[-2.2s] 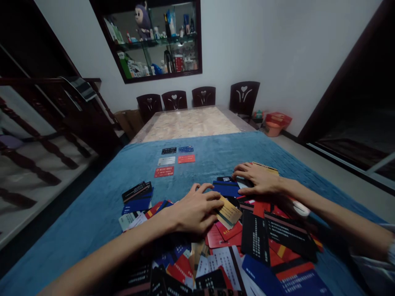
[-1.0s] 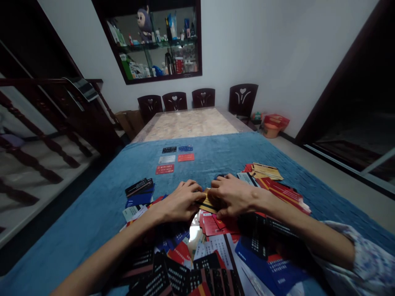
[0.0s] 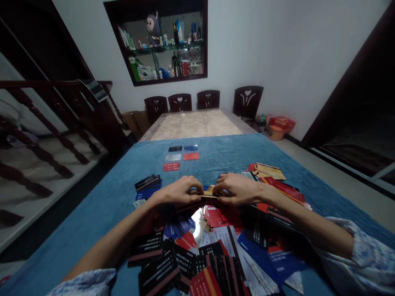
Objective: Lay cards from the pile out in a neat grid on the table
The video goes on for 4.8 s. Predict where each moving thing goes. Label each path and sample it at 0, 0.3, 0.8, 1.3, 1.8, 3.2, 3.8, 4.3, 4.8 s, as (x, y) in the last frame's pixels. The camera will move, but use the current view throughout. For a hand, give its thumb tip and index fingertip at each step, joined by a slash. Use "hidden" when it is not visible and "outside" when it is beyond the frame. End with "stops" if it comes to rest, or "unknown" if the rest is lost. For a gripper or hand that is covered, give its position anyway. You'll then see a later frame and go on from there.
gold card with red lettering: (209, 194) (207, 188) (207, 185) (207, 183) (206, 182) (191, 168) stops
left hand: (199, 198)/(203, 198) (198, 189)/(202, 191) (197, 186)/(207, 182) (198, 183)/(204, 181) (196, 183)/(204, 178) (185, 175)/(188, 166) (184, 172)/(185, 169) stops
right hand: (220, 199)/(216, 201) (221, 189)/(222, 196) (219, 185)/(211, 182) (215, 187)/(209, 178) (214, 188)/(208, 177) (200, 174)/(200, 169) (197, 171)/(197, 166) stops

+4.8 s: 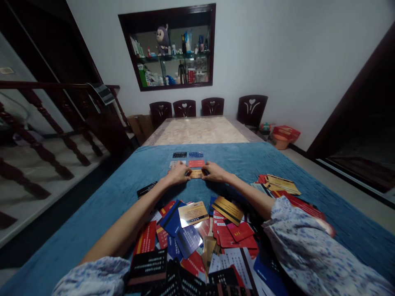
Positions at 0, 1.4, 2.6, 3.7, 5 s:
left hand: (189, 180)/(188, 179) (188, 179)/(191, 177) (230, 198)/(234, 192) (230, 200)/(230, 200) (225, 193)/(233, 195)
right hand: (202, 179)/(203, 175) (204, 180)/(203, 174) (242, 201)/(239, 193) (244, 200)/(238, 193) (254, 196)/(243, 194)

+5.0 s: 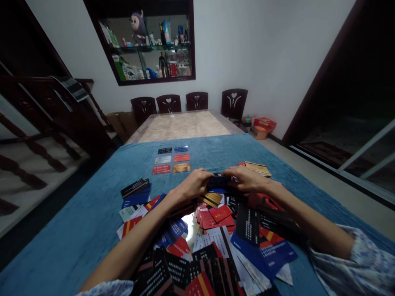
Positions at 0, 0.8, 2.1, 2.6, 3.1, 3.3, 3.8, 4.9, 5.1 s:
blue card with white text: (218, 178) (222, 170) (212, 179) (213, 177) (210, 175) (210, 173) (195, 161) (180, 147) (181, 149)
left hand: (207, 183)/(215, 184) (207, 178)/(213, 178) (204, 182)/(212, 176) (203, 179)/(208, 172) (202, 183)/(206, 170) (200, 182)/(204, 168) (188, 170)/(192, 161) (176, 153)/(178, 148) (175, 153)/(178, 149)
right hand: (233, 183)/(224, 182) (225, 166)/(223, 165) (221, 181)/(217, 177) (222, 184)/(215, 171) (220, 182)/(215, 168) (218, 180)/(214, 167) (203, 169)/(200, 159) (187, 153)/(186, 147) (188, 153)/(186, 149)

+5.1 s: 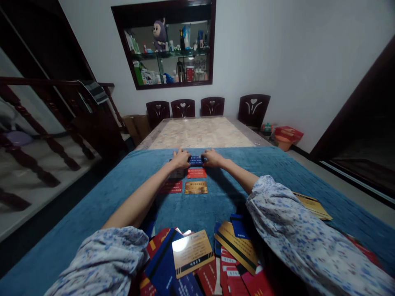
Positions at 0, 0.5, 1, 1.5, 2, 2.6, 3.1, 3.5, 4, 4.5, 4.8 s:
left hand: (189, 165)/(192, 160) (190, 166)/(192, 162) (191, 166)/(192, 161) (190, 166)/(191, 163) (189, 164)/(192, 163) (193, 166)/(196, 165) (200, 176)/(205, 174) (207, 189)/(212, 188) (195, 218)/(203, 214) (179, 251)/(186, 255) (183, 275)/(184, 263)
right hand: (203, 165)/(201, 159) (205, 165)/(202, 160) (204, 165)/(201, 161) (204, 164)/(200, 161) (205, 165)/(200, 160) (207, 162)/(203, 161) (216, 168)/(212, 170) (225, 180)/(220, 182) (211, 208)/(208, 211) (204, 263)/(197, 244) (207, 263)/(198, 245)

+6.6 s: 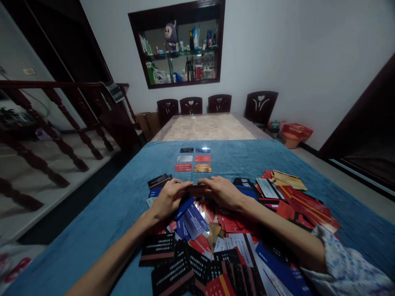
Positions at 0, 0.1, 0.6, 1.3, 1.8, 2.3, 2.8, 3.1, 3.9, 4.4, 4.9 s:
gold VIP card: (197, 189) (197, 189) (197, 189) (197, 189) (196, 188) (196, 186) (200, 183) (210, 176) (221, 154) (220, 149) (219, 149)
left hand: (182, 192)/(193, 184) (183, 192)/(193, 184) (182, 193)/(193, 183) (184, 193)/(191, 179) (185, 197)/(191, 177) (187, 193)/(192, 177) (191, 192)/(197, 177) (200, 184)/(205, 171) (214, 160)/(215, 154) (215, 154)/(214, 151) (213, 153)/(213, 152)
right hand: (204, 191)/(198, 185) (204, 192)/(198, 185) (204, 195)/(197, 185) (206, 196)/(197, 181) (205, 192)/(197, 180) (205, 193)/(200, 178) (210, 192)/(204, 177) (219, 184)/(213, 171) (229, 159)/(227, 154) (227, 153)/(224, 149) (225, 153)/(223, 150)

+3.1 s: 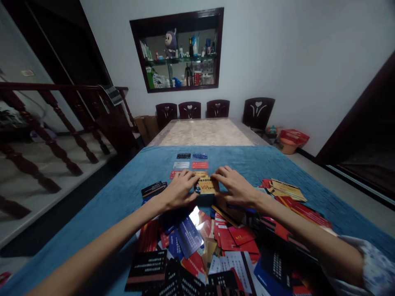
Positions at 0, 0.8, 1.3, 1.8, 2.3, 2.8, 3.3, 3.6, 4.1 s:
gold VIP card: (206, 185) (219, 160) (218, 155) stops
left hand: (196, 194)/(202, 180) (211, 167)/(213, 161) (212, 161)/(212, 157) (211, 160)/(211, 158) (210, 159)/(211, 158) (210, 159)/(211, 159) (211, 159)/(212, 158) (211, 159)/(214, 158) (213, 166)/(217, 164)
right hand: (216, 194)/(209, 180) (227, 166)/(224, 162) (225, 160)/(222, 155) (222, 159)/(221, 156) stops

